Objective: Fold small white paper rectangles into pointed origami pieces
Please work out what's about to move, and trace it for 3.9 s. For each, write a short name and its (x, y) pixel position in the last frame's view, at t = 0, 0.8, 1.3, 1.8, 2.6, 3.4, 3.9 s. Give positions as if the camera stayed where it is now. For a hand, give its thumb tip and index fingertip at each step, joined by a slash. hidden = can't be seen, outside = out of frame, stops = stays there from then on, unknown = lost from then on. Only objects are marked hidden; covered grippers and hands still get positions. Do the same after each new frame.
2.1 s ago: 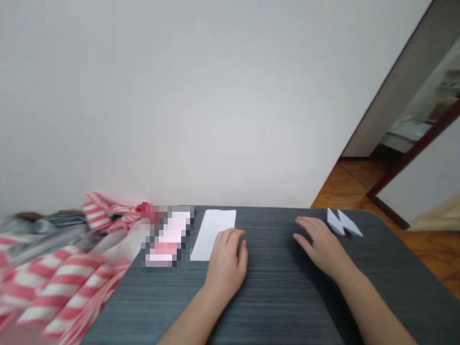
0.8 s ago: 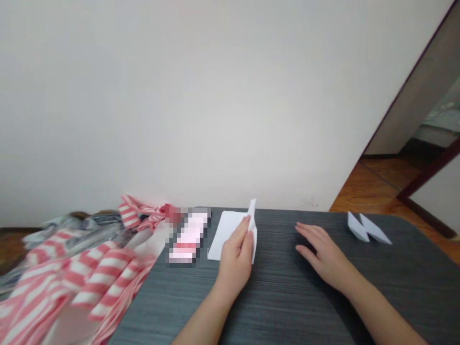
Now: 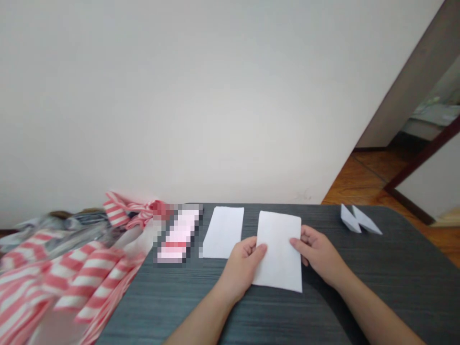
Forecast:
white paper sheet: (279, 251) (276, 259) (278, 256) (280, 252) (280, 252) (280, 252) (287, 276)
left hand: (268, 246)/(273, 246) (252, 234)/(261, 232) (262, 240)/(263, 235) (268, 243)/(269, 245) (266, 243)/(266, 250) (266, 243)/(266, 250) (276, 260)/(270, 273)
right hand: (289, 240)/(291, 242) (292, 248)/(282, 250) (293, 242)/(282, 234) (290, 243)/(285, 237) (290, 245)/(285, 236) (290, 244)/(284, 237) (283, 254)/(277, 252)

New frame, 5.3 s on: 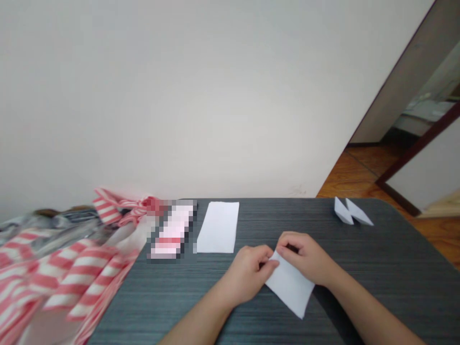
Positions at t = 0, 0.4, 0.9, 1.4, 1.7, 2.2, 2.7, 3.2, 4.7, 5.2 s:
white paper sheet: (290, 284) (290, 279) (287, 274) (283, 266) (281, 262) (280, 257) (279, 253) (280, 252) (282, 271) (279, 252)
left hand: (276, 263)/(272, 272) (274, 257)/(270, 269) (273, 254)/(270, 263) (270, 248)/(268, 255) (269, 246)/(266, 252) (266, 243)/(263, 251) (265, 240)/(261, 249) (267, 245)/(261, 254) (270, 252)/(272, 266) (268, 244)/(264, 253)
right hand: (279, 249)/(280, 259) (280, 248)/(282, 258) (283, 248)/(284, 259) (285, 248)/(288, 258) (287, 245)/(291, 257) (290, 241)/(295, 255) (292, 237)/(297, 250) (293, 231)/(295, 242) (285, 244)/(285, 251) (289, 235)/(288, 240)

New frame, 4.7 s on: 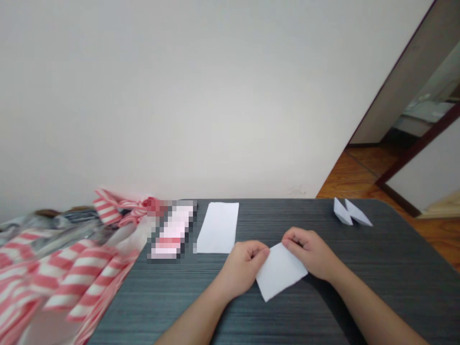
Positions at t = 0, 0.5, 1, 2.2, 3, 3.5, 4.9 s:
white paper sheet: (280, 270) (277, 251) (274, 251) (278, 248) (276, 245) (276, 246) (282, 260)
left hand: (269, 251)/(270, 265) (266, 243)/(263, 252) (264, 240)/(263, 244) (268, 241)/(268, 245) (270, 245)/(270, 246) (270, 247)/(271, 246) (274, 260)/(277, 270)
right hand: (284, 243)/(284, 251) (287, 235)/(287, 239) (282, 245)/(277, 241) (288, 241)/(277, 237) (288, 237)/(280, 229) (283, 244)/(277, 238) (276, 248)/(276, 255)

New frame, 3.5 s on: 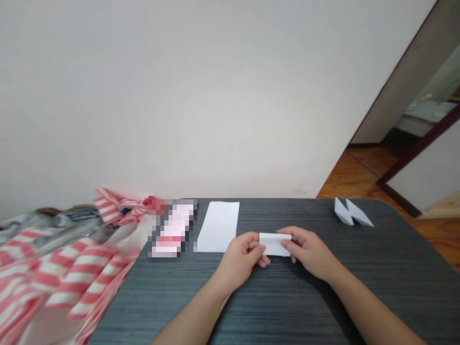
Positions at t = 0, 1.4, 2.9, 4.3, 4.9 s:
white paper sheet: (275, 244) (281, 259) (280, 254) (276, 261) (274, 259)
left hand: (269, 246)/(270, 245) (273, 258)/(276, 268) (272, 254)/(275, 258) (268, 245)/(270, 265) (265, 243)/(270, 265)
right hand: (282, 243)/(276, 237) (275, 247)/(275, 254) (279, 240)/(280, 250) (278, 244)/(282, 257) (282, 240)/(291, 255)

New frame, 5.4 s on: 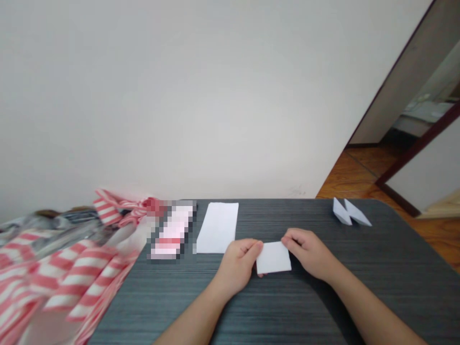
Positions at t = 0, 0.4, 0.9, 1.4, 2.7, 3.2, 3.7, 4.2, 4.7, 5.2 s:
white paper sheet: (274, 258) (277, 259) (280, 255) (273, 251) (272, 249) (275, 251) (277, 250) (276, 249) (275, 249) (276, 246)
left hand: (264, 243)/(268, 265) (267, 247)/(267, 273) (268, 247)/(270, 269) (266, 241)/(270, 258) (266, 240)/(269, 257) (269, 245)/(272, 258) (273, 253)/(275, 257) (273, 254)/(275, 257) (271, 250)/(273, 258) (272, 257)/(275, 262)
right hand: (282, 238)/(289, 252) (283, 236)/(288, 247) (285, 236)/(290, 248) (281, 249)/(276, 235) (277, 257)/(277, 260) (280, 241)/(279, 248) (280, 239)/(281, 247) (280, 239)/(280, 247) (280, 242)/(280, 248) (282, 239)/(282, 247)

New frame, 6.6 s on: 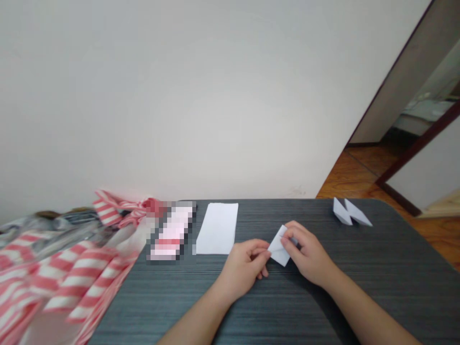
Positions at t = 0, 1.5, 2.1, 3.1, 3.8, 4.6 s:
left hand: (272, 253)/(273, 253) (271, 252)/(270, 273) (270, 247)/(270, 260) (270, 249)/(270, 264) stops
right hand: (284, 239)/(286, 249) (278, 247)/(281, 250) (273, 250)/(270, 248) (272, 250)/(269, 250) (276, 246)/(276, 251) (275, 242)/(276, 247)

